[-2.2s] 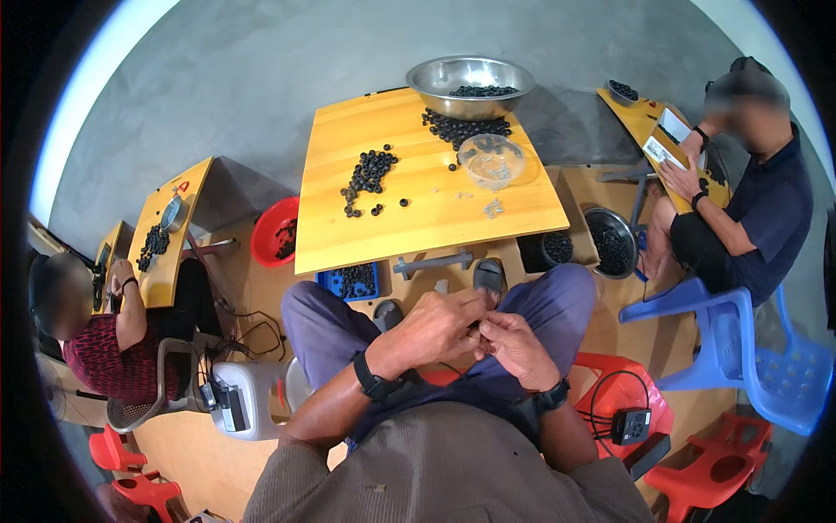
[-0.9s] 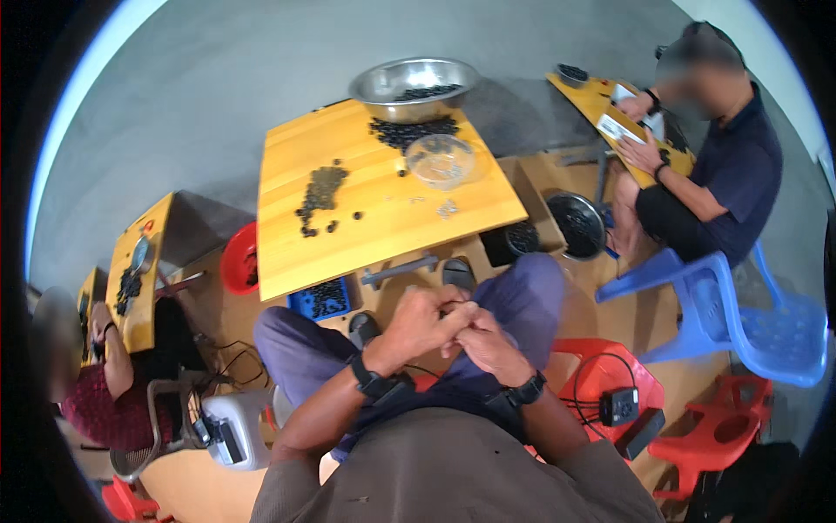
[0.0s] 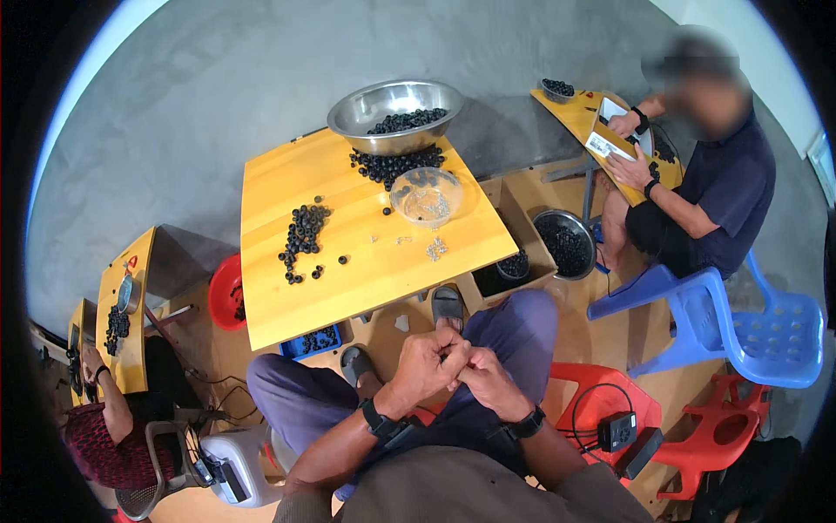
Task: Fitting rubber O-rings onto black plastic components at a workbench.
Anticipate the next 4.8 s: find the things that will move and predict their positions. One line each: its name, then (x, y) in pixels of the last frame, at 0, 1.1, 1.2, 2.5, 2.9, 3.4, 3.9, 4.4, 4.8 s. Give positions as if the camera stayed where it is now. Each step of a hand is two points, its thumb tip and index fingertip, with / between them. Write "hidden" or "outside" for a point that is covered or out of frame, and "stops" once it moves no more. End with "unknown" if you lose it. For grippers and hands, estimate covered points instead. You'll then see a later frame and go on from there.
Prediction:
black plastic cap: (387, 211) (387, 211) (387, 211) hidden (361, 278) (375, 287) (410, 329) (422, 322) (456, 289)
left hand: (463, 347)/(460, 353) (362, 298)/(356, 307) (362, 298)/(356, 308) (381, 246)/(379, 243) (360, 287)/(358, 281) (375, 297)/(376, 287) (408, 340)/(414, 325) (427, 332)/(431, 315) (361, 297)/(360, 290)
right hand: (445, 368)/(437, 367) (552, 235)/(547, 232) (546, 235)/(542, 234) (534, 273)/(510, 266) (531, 273)/(507, 266) (492, 281)/(471, 278) (419, 324)/(407, 334) (433, 319)/(421, 324) (470, 289)/(452, 294)

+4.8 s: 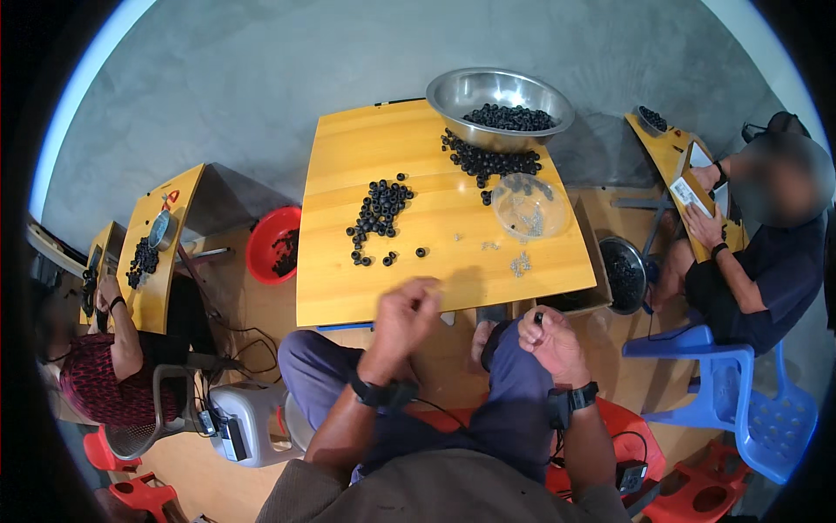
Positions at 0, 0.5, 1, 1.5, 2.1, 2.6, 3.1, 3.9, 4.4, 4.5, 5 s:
left hand: (434, 299)/(433, 290) (392, 273)/(384, 268) (389, 262)/(381, 255) (417, 260)/(412, 253) (434, 254)/(431, 244) (477, 250)/(477, 242) (461, 233)/(463, 229) (467, 248)/(466, 244) (484, 252)/(484, 248) stops

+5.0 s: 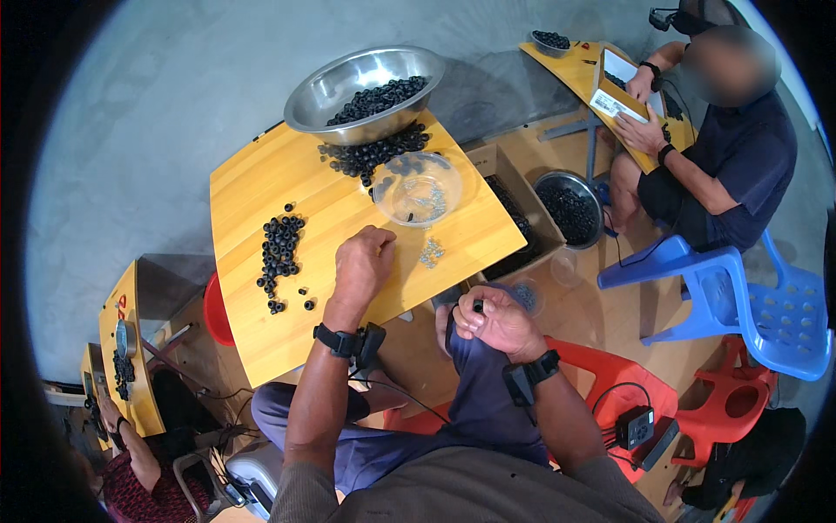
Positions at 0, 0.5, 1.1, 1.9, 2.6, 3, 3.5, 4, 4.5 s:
black plastic cap: (478, 305) (479, 304) (481, 304) (481, 304) (479, 305) (467, 306) (453, 306) (455, 307) (461, 308)
left hand: (388, 248)/(388, 243) (378, 242)/(384, 237) (365, 249)/(365, 242) (353, 240)/(355, 232) (348, 269)/(348, 265) (386, 282)/(384, 282) (442, 326)/(446, 319) (453, 320)/(453, 322) (460, 335)/(465, 329)
right hand: (490, 307)/(470, 308) (491, 306)/(471, 308) (493, 305)/(474, 311) (494, 303)/(474, 313) (493, 303)/(475, 314) (478, 309)/(456, 308) (463, 308)/(437, 304) (466, 310)/(446, 311) (468, 327)/(450, 339)

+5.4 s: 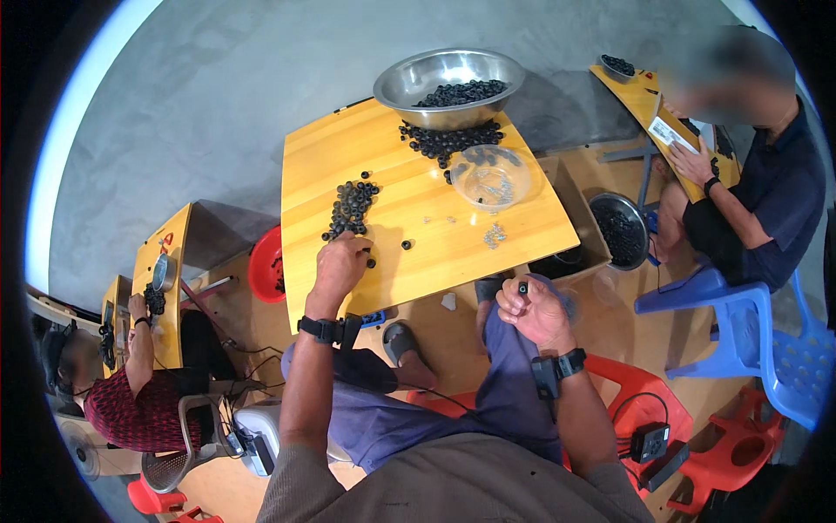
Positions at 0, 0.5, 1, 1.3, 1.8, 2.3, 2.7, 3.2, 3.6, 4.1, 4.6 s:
black plastic cap: (522, 288) (475, 307) (450, 347) (448, 361) (446, 362) (448, 366) (445, 364) (432, 362) (442, 361) (455, 359) hidden
small black insert: (367, 250) (430, 303) (430, 358) (429, 377) (436, 371) (439, 375) hidden hidden hidden hidden hidden
left hand: (359, 255)/(364, 248) (425, 308)/(426, 300) (432, 356)/(429, 350) (430, 375)/(430, 367) (432, 370)/(434, 359) (434, 372)/(436, 364) (439, 377)/(438, 371) (428, 372)/(425, 368) (449, 375)/(445, 363) (452, 372)/(450, 358) (470, 359)/(469, 358)
right hand: (533, 285)/(519, 303) (485, 307)/(471, 314) (463, 345)/(445, 348) (462, 358)/(445, 360) (464, 360)/(445, 365) (464, 366)/(445, 369) (458, 361)/(441, 363) (442, 363)/(428, 370) (449, 358)/(437, 363) (466, 355)/(458, 361) (460, 363)/(455, 365)

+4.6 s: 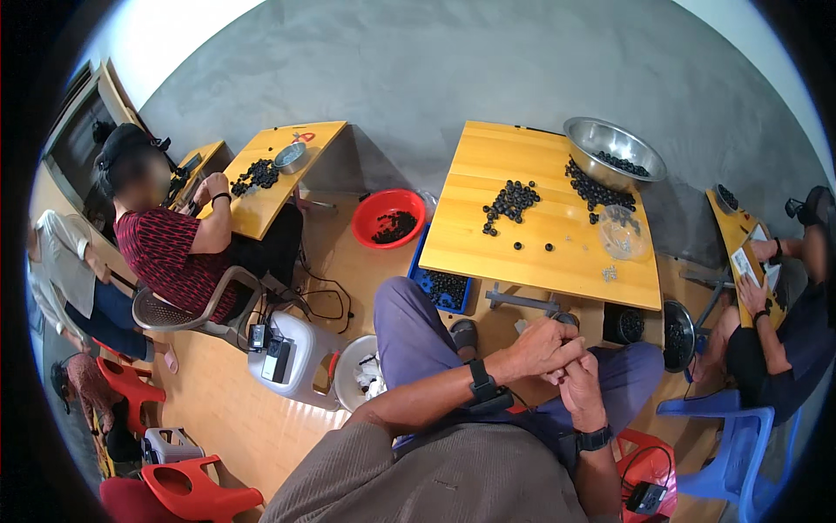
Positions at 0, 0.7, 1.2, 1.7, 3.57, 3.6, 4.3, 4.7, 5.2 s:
black plastic cap: (549, 247) (549, 247) (549, 247) (549, 247) (583, 327) stops
left hand: (581, 344)/(570, 350) (587, 353)/(578, 361) (578, 347)/(577, 344) (545, 275)/(541, 269) (487, 256)/(482, 254) (490, 258)/(485, 255) (507, 270)/(506, 267) (518, 275)/(518, 270) (511, 255)/(508, 245)
right hand: (561, 351)/(557, 351) (566, 360)/(561, 365) (583, 347)/(573, 345) (667, 322)/(664, 320) (589, 332)/(572, 332) stops

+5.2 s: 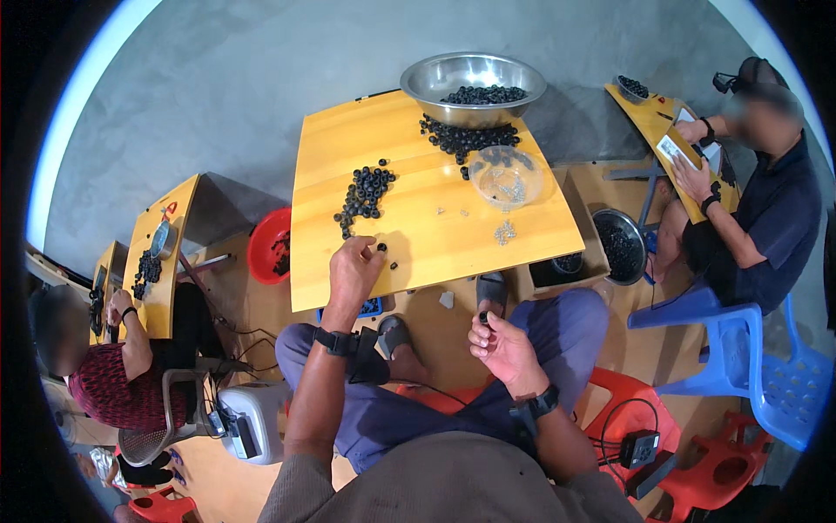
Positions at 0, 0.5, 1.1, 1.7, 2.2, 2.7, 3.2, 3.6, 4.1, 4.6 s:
black plastic cap: (483, 316) (491, 315) (503, 304) (562, 292) (556, 290) (544, 293) (548, 288) (554, 283) (530, 296) (502, 332)
left hand: (376, 256)/(370, 246) (387, 266)/(383, 255) (401, 254)/(399, 248) (453, 219)/(455, 213) (442, 200)/(440, 200) (448, 214)/(449, 209) (411, 144)/(412, 141) (416, 141)/(418, 140) (487, 272)/(493, 267) (495, 336)/(502, 326)
right hand: (491, 316)/(475, 323) (499, 313)/(488, 321) (510, 306)/(501, 314) (568, 299)/(554, 308) (561, 297)/(549, 313) (549, 298)/(536, 312) (551, 301)/(536, 315) (557, 303)/(540, 317) (533, 301)/(521, 302) (508, 327)/(496, 334)

